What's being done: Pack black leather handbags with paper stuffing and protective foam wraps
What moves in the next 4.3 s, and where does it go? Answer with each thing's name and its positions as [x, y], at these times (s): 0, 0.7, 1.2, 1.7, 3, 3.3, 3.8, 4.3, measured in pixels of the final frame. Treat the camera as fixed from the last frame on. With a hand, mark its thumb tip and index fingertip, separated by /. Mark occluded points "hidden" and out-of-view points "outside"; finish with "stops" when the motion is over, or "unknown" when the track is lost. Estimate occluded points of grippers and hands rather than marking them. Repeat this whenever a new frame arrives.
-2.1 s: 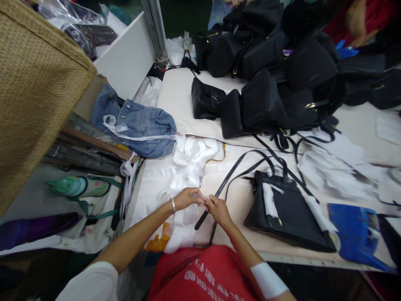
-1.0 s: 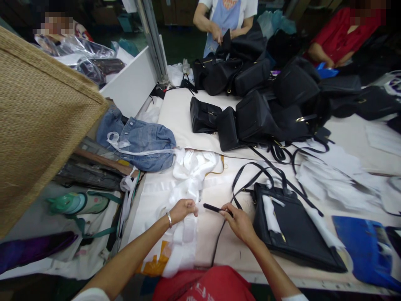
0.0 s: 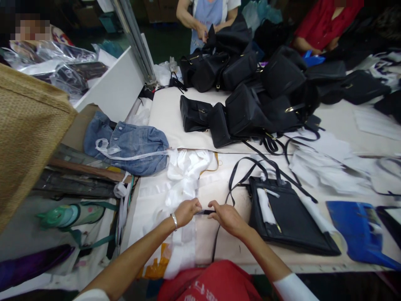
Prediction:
black leather handbag with gold zipper: [288, 217] [296, 216] [302, 214] [303, 214] [288, 214] [288, 214] [285, 217] [285, 217]
clear plastic strap sleeve: [201, 212] [223, 198] [249, 192] [256, 196] [206, 190] [204, 185] [198, 188] [198, 188]
left hand: [200, 209]/[200, 211] [216, 197]/[215, 198] [234, 192]/[232, 196] [240, 195]/[238, 199] [214, 197]/[211, 203] [218, 196]/[215, 201] [186, 210]/[188, 208] [185, 210]/[188, 208]
right hand: [211, 215]/[210, 207] [232, 208]/[229, 201] [242, 207]/[240, 196] [241, 206]/[237, 197] [228, 208]/[222, 200] [220, 202]/[218, 192] [205, 210]/[206, 209] [194, 224]/[198, 225]

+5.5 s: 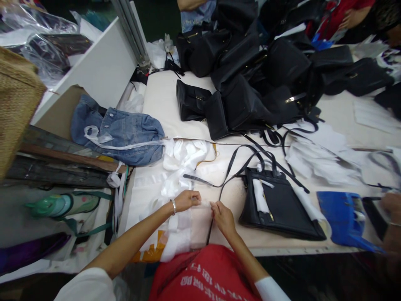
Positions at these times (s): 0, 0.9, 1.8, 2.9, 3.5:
black leather handbag with gold zipper: [279, 205] [281, 205] [282, 204] [285, 204] [287, 203]
clear plastic strap sleeve: [206, 203] [196, 198] [198, 198] [208, 193] [228, 191]
left hand: [200, 204]/[200, 204] [195, 201]/[196, 201] [198, 200]/[199, 197] [209, 191]/[209, 194] [229, 187]/[229, 191]
right hand: [211, 205]/[213, 213] [228, 192]/[228, 190] [224, 192]/[224, 191] [225, 194]/[225, 194] [234, 193]/[233, 189]

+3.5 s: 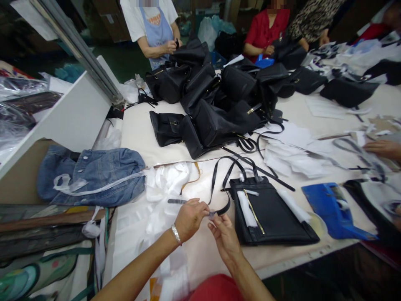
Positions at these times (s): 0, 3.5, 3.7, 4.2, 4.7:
black leather handbag with gold zipper: [269, 212] [316, 264] [315, 264] [313, 284] [300, 266]
left hand: [208, 211]/[209, 215] outside outside outside outside

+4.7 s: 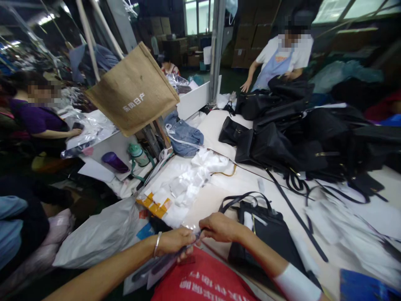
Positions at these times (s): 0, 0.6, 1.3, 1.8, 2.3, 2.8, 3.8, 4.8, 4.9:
black leather handbag with gold zipper: [268, 242] [268, 240] [281, 245] [288, 248] [292, 244] [287, 240] [285, 234] [289, 236] [291, 235]
long translucent protective sleeve: [160, 263] [170, 245] [197, 242] [214, 241] [226, 231] [230, 220] [239, 210] [247, 209] [248, 209]
left hand: [198, 237]/[199, 246] [203, 223]/[203, 233] [216, 224]/[216, 235] [219, 226]/[216, 233] [229, 218]/[227, 224] [232, 210]/[228, 216] [238, 204]/[235, 209] [246, 203]/[244, 208] [247, 203]/[244, 208]
right hand: [205, 236]/[204, 232] [215, 219]/[214, 218] [238, 217]/[238, 218] [244, 225]/[242, 223] [243, 221]/[233, 211] [244, 212]/[240, 210] [251, 211]/[246, 208] [262, 210]/[256, 209] [264, 206]/[257, 206]

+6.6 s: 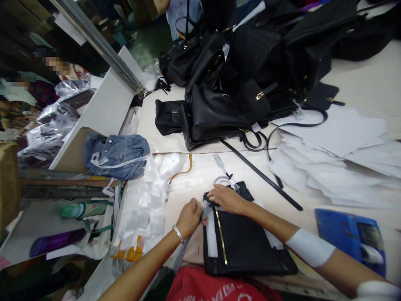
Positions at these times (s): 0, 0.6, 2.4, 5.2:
black leather handbag with gold zipper: [243, 236] [245, 234] [238, 244] hidden
long translucent protective sleeve: [188, 234] [194, 230] [197, 228] hidden
left hand: [203, 206]/[202, 210] [211, 198]/[210, 201] [226, 187]/[229, 190] [185, 225]/[185, 226]
right hand: [212, 198]/[208, 198] [223, 193]/[217, 186] [219, 206]/[221, 204] unknown

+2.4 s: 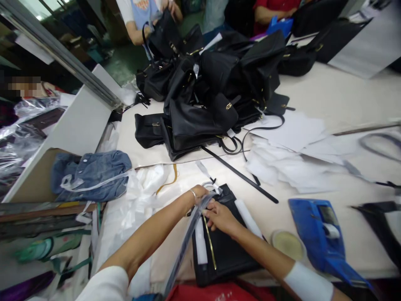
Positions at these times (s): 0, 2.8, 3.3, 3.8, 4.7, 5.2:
bunch of white wrapping strips: [139, 196] [139, 196] [132, 202] [139, 189] [137, 216] [148, 221]
left hand: [211, 192]/[214, 194] [174, 238]/[173, 239] [136, 216]/[129, 210] [144, 198]/[134, 197] [138, 247]/[142, 224] [142, 231]/[148, 218]

